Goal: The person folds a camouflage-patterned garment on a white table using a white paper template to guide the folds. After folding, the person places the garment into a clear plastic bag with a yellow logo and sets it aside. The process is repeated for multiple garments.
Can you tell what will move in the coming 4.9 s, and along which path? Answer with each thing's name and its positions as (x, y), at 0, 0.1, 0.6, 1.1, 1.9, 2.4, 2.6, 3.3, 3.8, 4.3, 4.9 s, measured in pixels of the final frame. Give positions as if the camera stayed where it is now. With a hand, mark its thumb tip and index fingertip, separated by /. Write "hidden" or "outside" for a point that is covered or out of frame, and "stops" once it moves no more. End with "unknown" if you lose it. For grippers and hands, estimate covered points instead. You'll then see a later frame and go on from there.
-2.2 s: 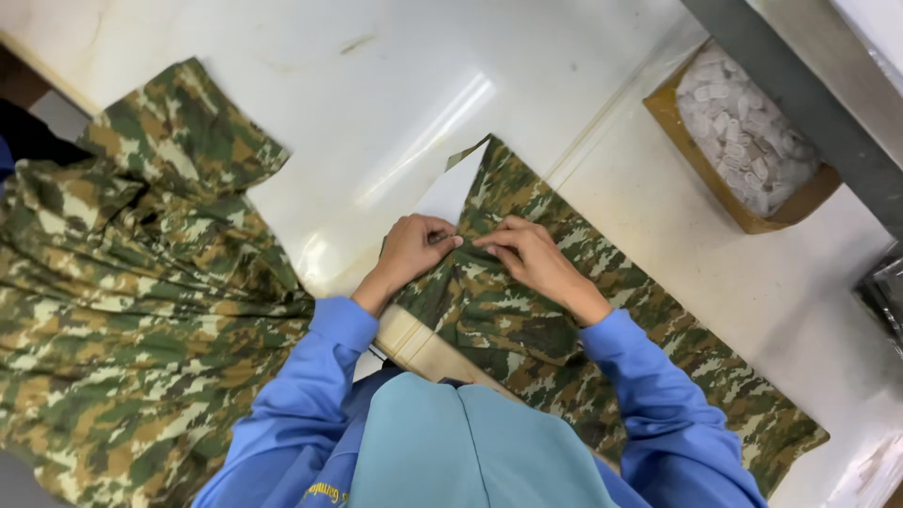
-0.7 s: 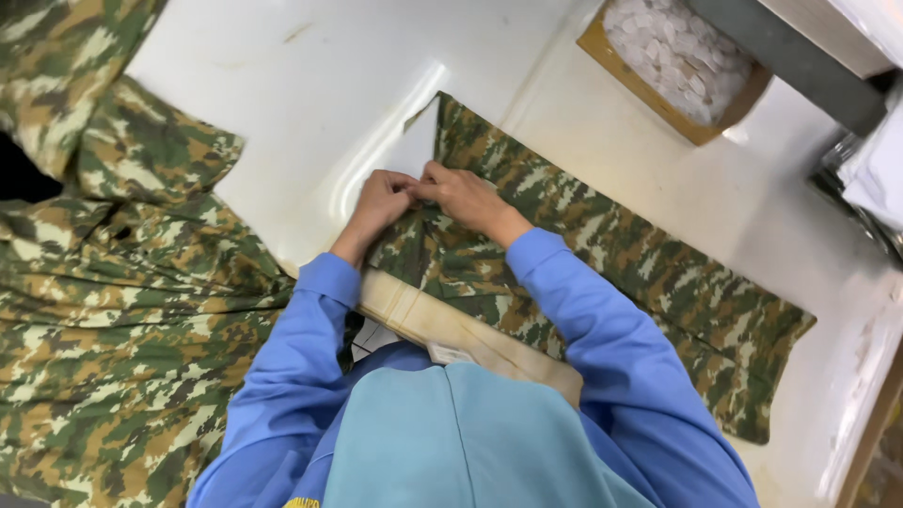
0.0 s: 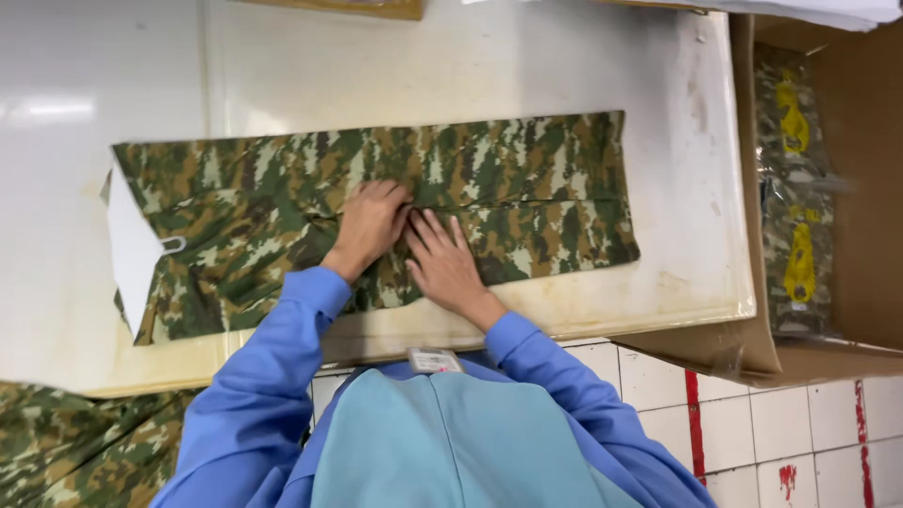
camouflage T-shirt with white insert: (378, 219) (391, 215) (408, 215) (419, 223) (234, 246) (306, 248) (301, 244) (290, 221) (22, 43) (283, 184) (254, 192)
left hand: (407, 217)/(405, 208) (410, 222)/(410, 214) (422, 226)/(419, 219) (417, 235)/(410, 231) (259, 283)/(279, 289) (262, 251)/(271, 249) (240, 233)/(248, 246) (182, 130)/(156, 142) outside (234, 328)/(247, 316) (240, 237)/(230, 253)
right hand: (409, 269)/(403, 235) (408, 265)/(412, 229) (662, 179)/(663, 159) (664, 190)/(651, 187) (186, 145)/(189, 144) (380, 208)/(401, 235) (370, 133)/(369, 157) (341, 96)/(370, 99) outside (428, 282)/(413, 282) (225, 287)/(223, 272)

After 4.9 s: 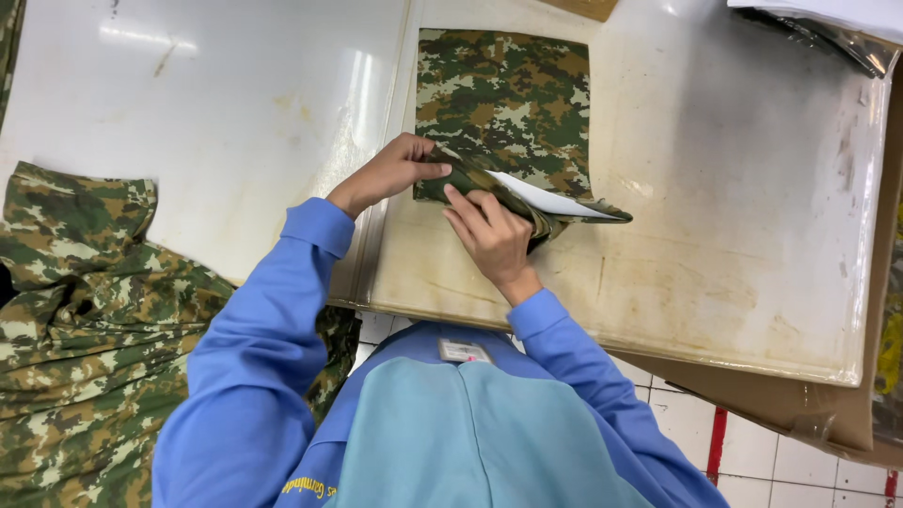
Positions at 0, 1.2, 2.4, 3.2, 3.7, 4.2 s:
camouflage T-shirt with white insert: (504, 134) (502, 142) (488, 188) stops
clear plastic bag with yellow logo: hidden hidden outside outside outside (361, 166)
left hand: (447, 175)/(434, 187) (416, 238)/(436, 229) (477, 299)/(477, 288) outside outside (508, 222)/(458, 157)
right hand: (450, 212)/(453, 198) (569, 272)/(556, 264) outside outside outside (507, 108)/(536, 146)

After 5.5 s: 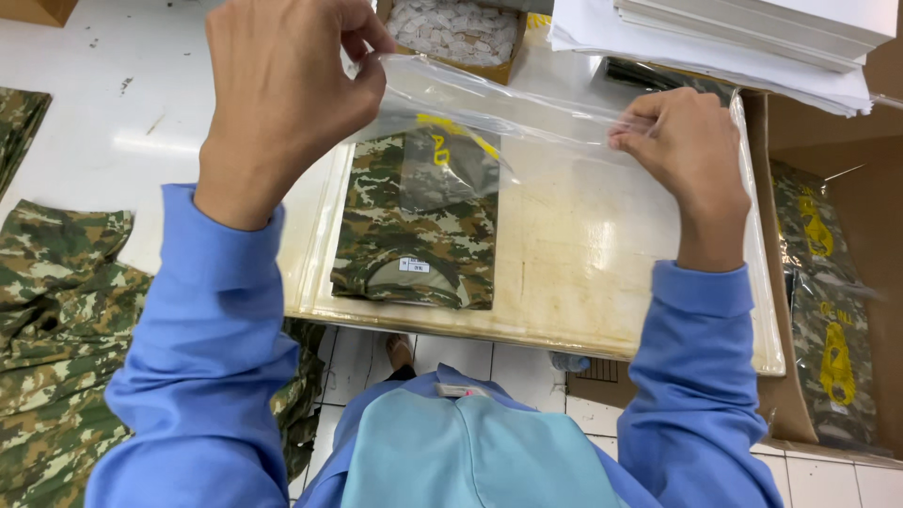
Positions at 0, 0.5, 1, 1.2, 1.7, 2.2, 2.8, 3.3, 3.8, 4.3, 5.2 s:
camouflage T-shirt with white insert: (419, 212) (419, 212) (419, 212) (419, 212) (419, 212) (419, 212) (408, 209) (405, 198) (412, 203) (405, 189) (405, 189)
clear plastic bag with yellow logo: (459, 134) outside (431, 91) (433, 32) (441, 51) (444, 51) (440, 56) (446, 54) outside (431, 140) (514, 178)
right hand: (609, 145)/(613, 141) outside (491, 180)/(483, 161) (508, 105)/(501, 86) (510, 137)/(501, 115) (498, 153)/(489, 156) (389, 126)/(384, 111) (379, 96)/(376, 87) (484, 94)/(478, 102) (429, 235)/(428, 240) (653, 211)/(652, 226)

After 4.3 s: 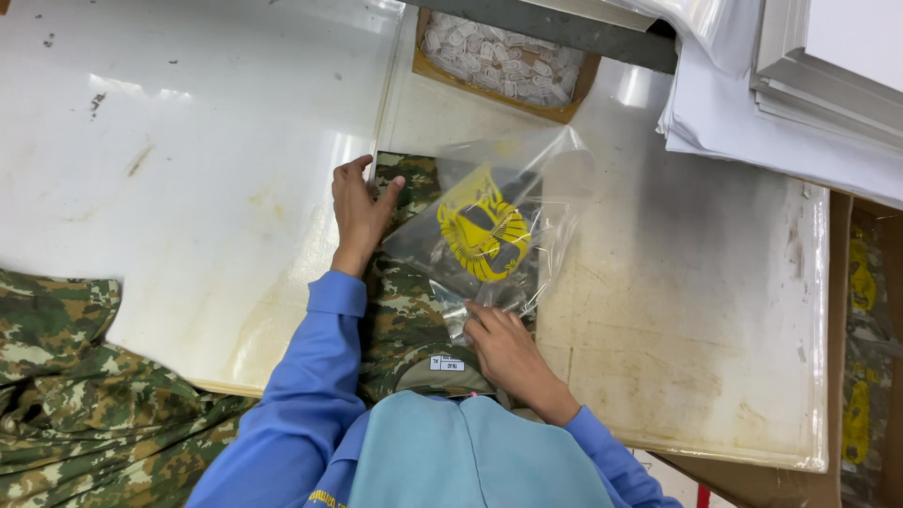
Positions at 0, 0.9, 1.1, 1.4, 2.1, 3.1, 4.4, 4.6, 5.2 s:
camouflage T-shirt with white insert: (451, 275) (451, 275) (451, 275) (451, 275) (451, 275) (451, 275) (451, 275) (451, 275) (441, 296)
clear plastic bag with yellow logo: (487, 233) (621, 379) (628, 374) (627, 384) (431, 262) (551, 127) (495, 106) (483, 115) (487, 113)
left hand: (402, 187)/(374, 173) (570, 287)/(589, 257) (555, 251)/(578, 227) (542, 273)/(578, 243) (500, 416)/(482, 323) unknown
right hand: (475, 344)/(472, 345) (816, 478)/(804, 482) (848, 485)/(842, 482) (834, 426)/(833, 425) (541, 333)/(565, 322) (766, 190)/(754, 188) (557, 223)/(552, 221) (532, 247)/(522, 246) (400, 178)/(398, 167)

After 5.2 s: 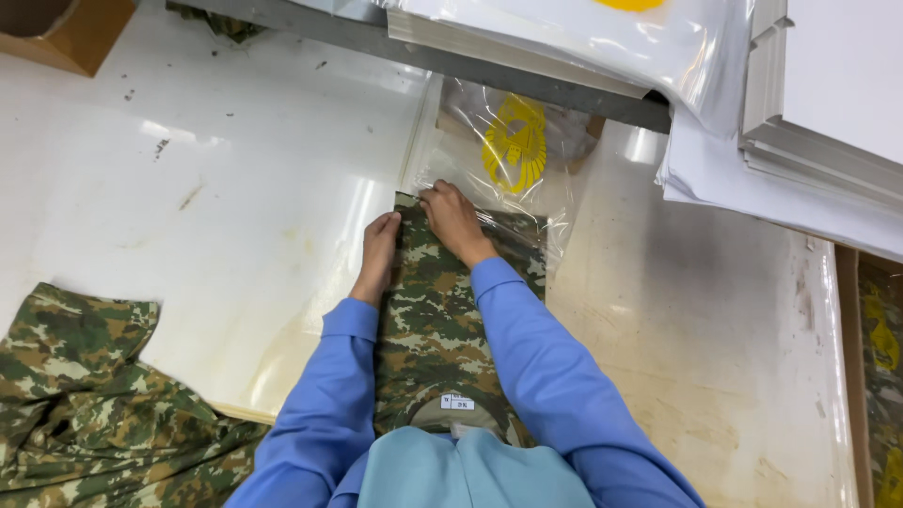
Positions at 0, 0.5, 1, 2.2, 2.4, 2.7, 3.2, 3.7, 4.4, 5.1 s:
camouflage T-shirt with white insert: (459, 322) (485, 329) (477, 325) (449, 341) (458, 370) outside (657, 227) (544, 313) (719, 393) (860, 479)
clear plastic bag with yellow logo: (505, 155) (522, 156) (509, 159) (450, 346) (464, 386) outside (668, 230) (550, 327) (734, 401) (868, 485)
left hand: (403, 216)/(406, 217) (433, 223)/(434, 213) (422, 239)/(421, 236) outside (361, 467)/(374, 469) outside unknown
right hand: (425, 211)/(422, 201) (432, 214)/(435, 220) (540, 260)/(528, 251) (537, 496)/(550, 499) (640, 459)/(627, 455) unknown

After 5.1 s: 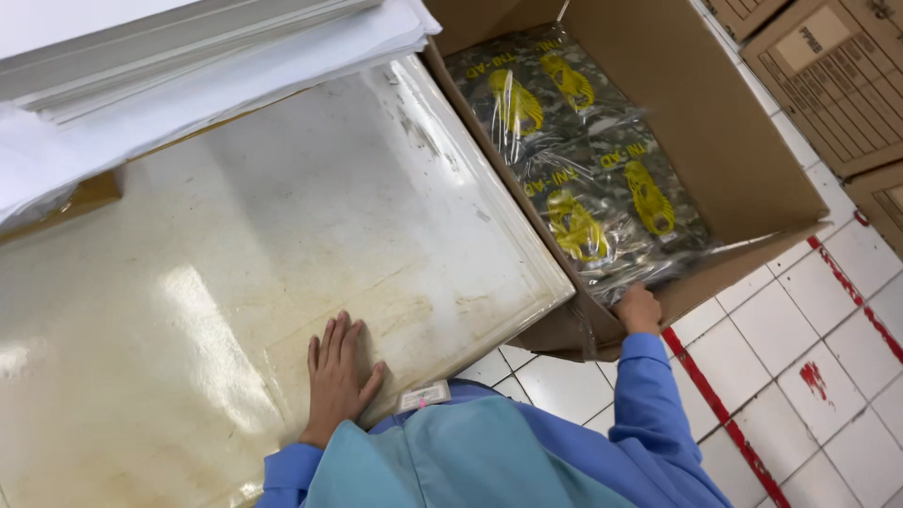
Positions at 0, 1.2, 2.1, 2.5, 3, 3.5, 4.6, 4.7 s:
camouflage T-shirt: hidden outside outside outside outside outside (40, 416) (66, 395)
left hand: (382, 371)/(361, 329) outside outside outside outside outside outside outside
right hand: (609, 310)/(636, 309) (94, 438)/(70, 441) outside outside (177, 323)/(186, 312) (268, 313)/(285, 313) (289, 157)/(295, 156) (290, 139)/(292, 143)

